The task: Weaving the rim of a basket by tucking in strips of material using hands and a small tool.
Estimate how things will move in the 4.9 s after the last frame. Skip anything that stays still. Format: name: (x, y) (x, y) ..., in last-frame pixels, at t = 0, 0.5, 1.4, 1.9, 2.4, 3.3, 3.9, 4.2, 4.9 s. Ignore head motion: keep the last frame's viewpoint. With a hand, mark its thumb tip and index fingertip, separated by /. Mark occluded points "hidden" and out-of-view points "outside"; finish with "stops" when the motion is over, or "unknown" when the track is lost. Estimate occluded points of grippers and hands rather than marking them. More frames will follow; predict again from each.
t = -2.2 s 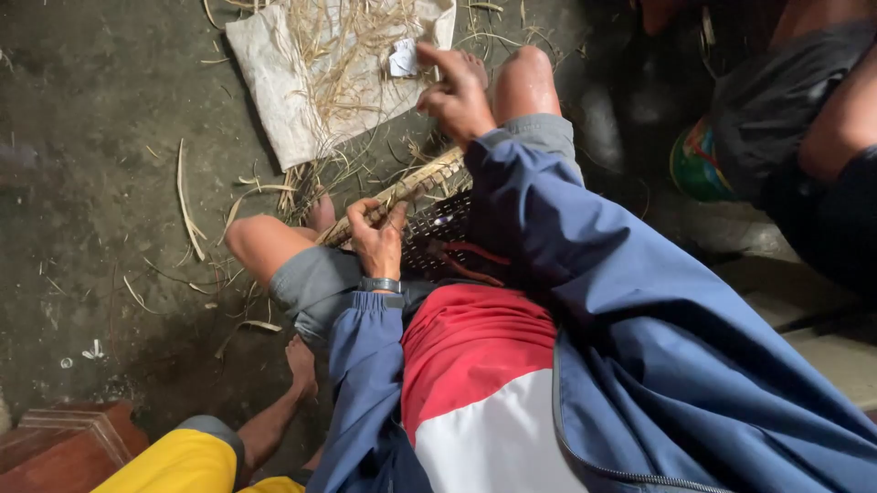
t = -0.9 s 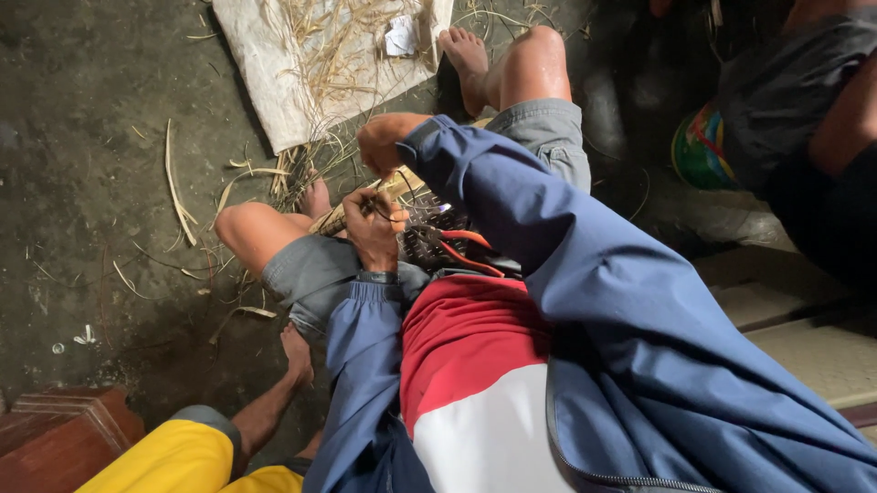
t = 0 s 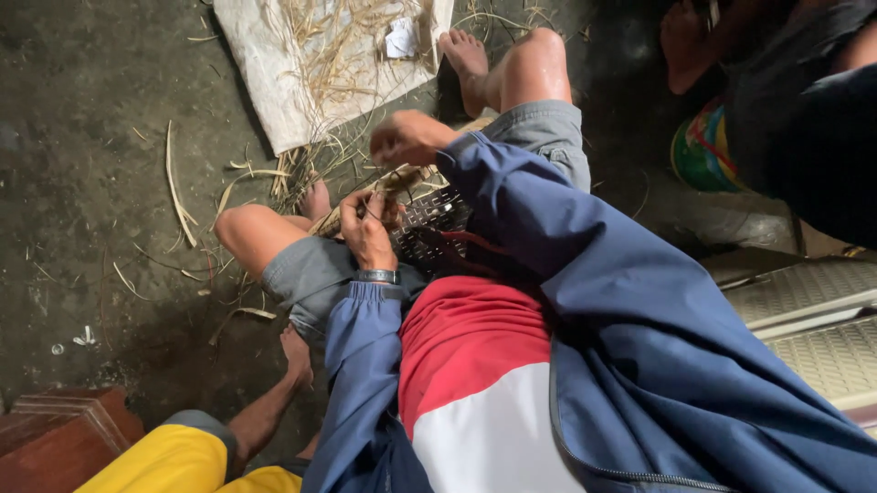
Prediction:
small wooden-handled awl: (392, 214) (378, 211) (376, 205) (376, 207) (375, 206) hidden hidden hidden hidden
thin dark binding strip: (367, 204) (368, 205) (372, 201) (372, 199) (373, 201) (384, 190) (385, 194) (385, 189) (377, 193)
left hand: (377, 192)/(371, 191) (369, 185)/(362, 189) (362, 182)/(355, 185) (369, 186)/(362, 188) (370, 186)/(362, 188) (381, 186)/(370, 174) (384, 194)/(374, 180) (382, 191)/(373, 174) (378, 182)/(370, 168)
right hand: (378, 162)/(367, 153) (425, 178)/(423, 173) (390, 194)/(396, 201) (408, 202)/(401, 198) (389, 198)/(398, 205) (394, 197)/(408, 208) (400, 198)/(396, 199) (386, 189)/(392, 194) (385, 184)/(386, 192)

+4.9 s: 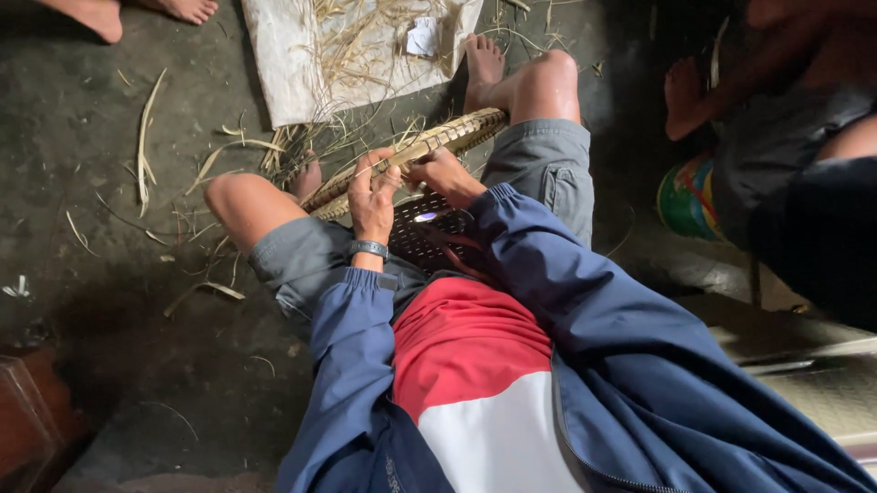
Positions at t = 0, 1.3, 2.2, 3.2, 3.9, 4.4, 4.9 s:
round woven basket: (404, 160) (405, 162) (406, 159) (399, 162) (392, 150) stops
orange-handled pliers: (451, 248) (451, 248) (451, 248) (455, 257) (439, 175) (425, 158) (424, 154)
small wooden-handled awl: hidden hidden hidden (381, 188) (374, 170) stops
thin dark binding strip: (389, 179) (390, 191) (393, 188) (346, 177) (335, 146) stops
left hand: (395, 168)/(389, 153) (394, 166)/(390, 152) (397, 163)/(387, 154) (386, 169)/(380, 146) (379, 147)/(372, 124) stops
right hand: (396, 172)/(396, 180) (403, 175)/(404, 180) (410, 190)/(407, 191) (461, 276)/(468, 260) (434, 223)/(423, 210) (418, 195)/(419, 193) (417, 182)/(418, 179)

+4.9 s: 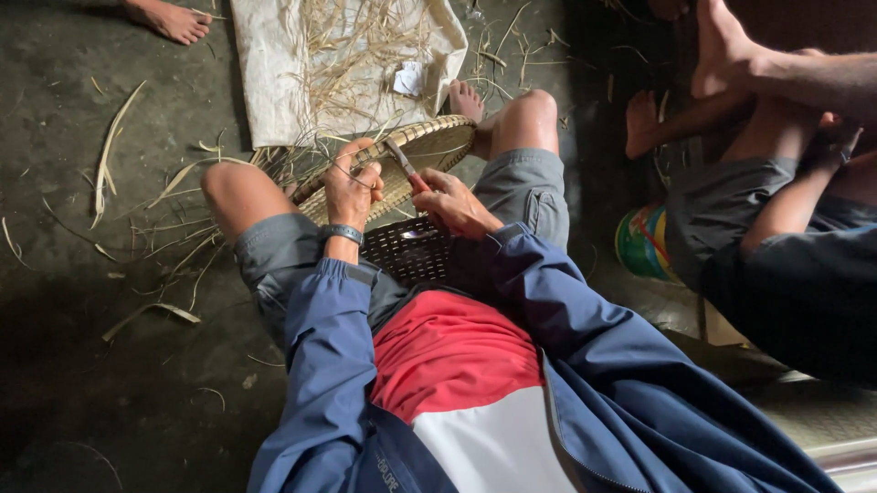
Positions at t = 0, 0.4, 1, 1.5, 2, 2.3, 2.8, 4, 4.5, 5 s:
round woven basket: (388, 167) (387, 171) (380, 175) (383, 176) (383, 176) (381, 175) (378, 178) (372, 185) stops
orange-handled pliers: (415, 179) (413, 183) (409, 185) (408, 188) (408, 187) (412, 183) (406, 193) (403, 194) (434, 248) (477, 251)
thin dark binding strip: (336, 162) (335, 165) (338, 165) (353, 180) (353, 181) (352, 181) (346, 178) (340, 172) stops
left hand: (377, 165)/(371, 141) (375, 170)/(369, 145) (370, 173)/(355, 165) (377, 177)/(376, 172) (375, 180)/(379, 176) (375, 178)/(379, 175) (375, 179)/(379, 177) stops
right hand: (415, 201)/(414, 198) (419, 214)/(413, 199) (411, 217)/(419, 195) (418, 222)/(413, 207) (420, 222)/(411, 207) (428, 216)/(419, 206) (422, 222)/(416, 217) (420, 227)/(410, 215) (445, 258)/(433, 248) (508, 253)/(494, 234)

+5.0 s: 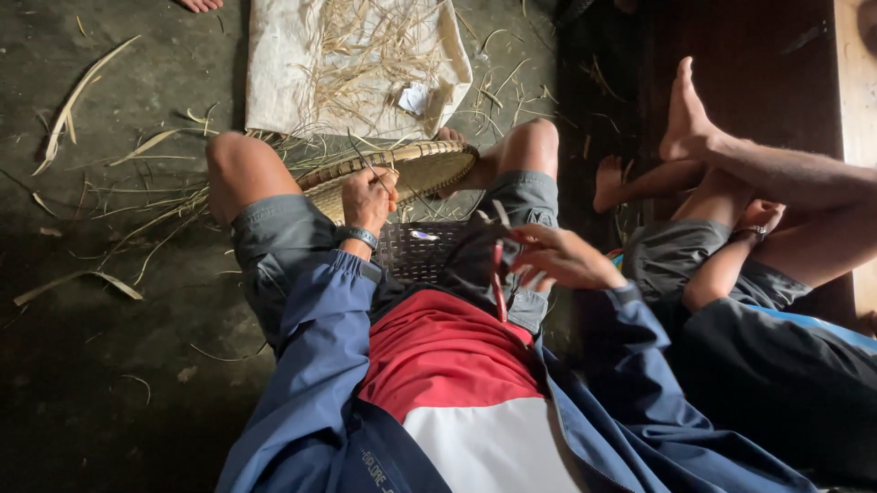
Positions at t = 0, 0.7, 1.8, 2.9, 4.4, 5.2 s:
round woven basket: (389, 175) (392, 173) (390, 171) (397, 169) (401, 171) (411, 177)
orange-handled pliers: (499, 249) (434, 264) (443, 273) stops
thin dark binding strip: (364, 160) (366, 159) (363, 159) (399, 174) (394, 144) hidden
left hand: (395, 176)/(397, 176) (395, 175)/(399, 175) (391, 176)/(394, 176) (395, 168)/(376, 151) (399, 165)/(385, 150) (406, 173)/(398, 166)
right hand: (521, 258)/(507, 240) (430, 284)/(438, 284) (443, 162)/(444, 135) (409, 206)/(416, 208) (437, 186)/(437, 142) (440, 126)/(442, 135)

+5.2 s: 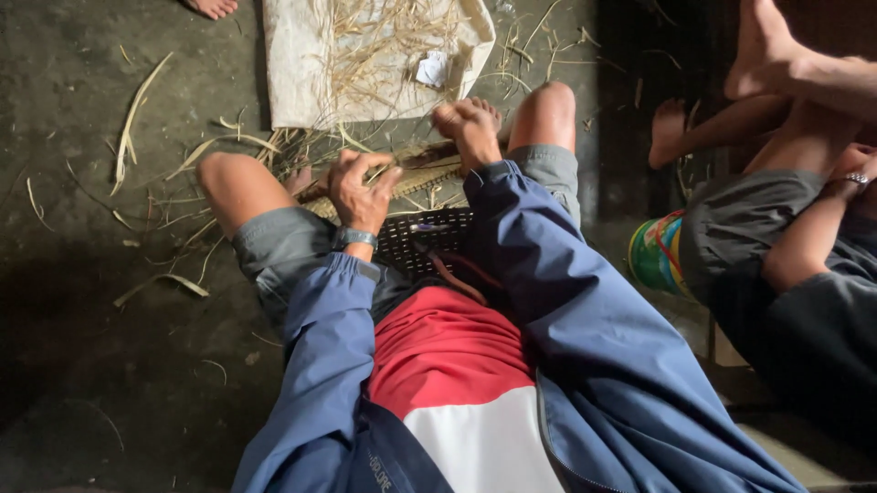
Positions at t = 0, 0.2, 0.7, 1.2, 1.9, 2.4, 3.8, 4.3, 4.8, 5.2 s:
round woven basket: (404, 173) (403, 173) (407, 172) (409, 176) (412, 172) (417, 172) (409, 186) (412, 189) (420, 186) (426, 187)
small wooden-handled awl: hidden hidden hidden (420, 153) (423, 144) (437, 131) hidden hidden hidden (440, 165)
thin dark binding strip: hidden hidden hidden hidden hidden hidden (396, 168) (446, 139) (433, 128) (421, 153)
left hand: (399, 169)/(388, 163) (397, 172)/(388, 161) (402, 170)/(393, 167) (402, 171)/(389, 158) (401, 173)/(392, 161) (405, 169)/(400, 161) (414, 183)/(397, 151) (415, 189)/(413, 177) (417, 193)/(416, 182) (422, 191)/(415, 183)
right hand: (435, 110)/(441, 118) (404, 161)/(403, 150) (457, 112)/(459, 112) (403, 154)/(414, 150) (413, 143)/(411, 144) (425, 121)/(424, 134) (401, 180)/(399, 178) (486, 125)/(473, 102) (477, 129)/(514, 65) (423, 157)/(429, 163)

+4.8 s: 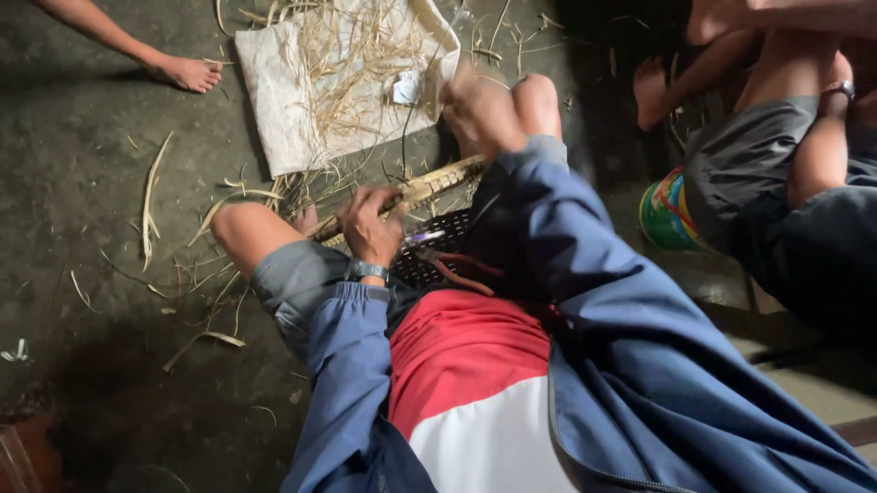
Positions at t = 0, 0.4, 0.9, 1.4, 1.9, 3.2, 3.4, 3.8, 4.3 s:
round woven basket: (404, 197) (410, 197) (412, 198) (406, 197) (412, 192) (408, 193) (409, 189) (412, 188) (397, 180)
thin dark binding strip: (404, 141) (398, 167) (425, 181) (415, 179) (417, 176) (425, 166) (423, 164) (423, 166) hidden
left hand: (403, 204)/(399, 194) (408, 202)/(399, 195) (404, 195)/(400, 192) (384, 192)/(387, 200) (395, 196)/(388, 196) (387, 204)/(383, 195) (389, 199)/(382, 192) (375, 201)/(402, 181) (353, 186)/(363, 167)
right hand: (446, 133)/(465, 65) (400, 170)/(408, 174) (443, 136)/(451, 136) (423, 165)/(431, 161) (425, 156)/(433, 157) (467, 107)/(475, 95) (468, 121)/(465, 98) (462, 125)/(468, 99) (435, 179)/(425, 174)

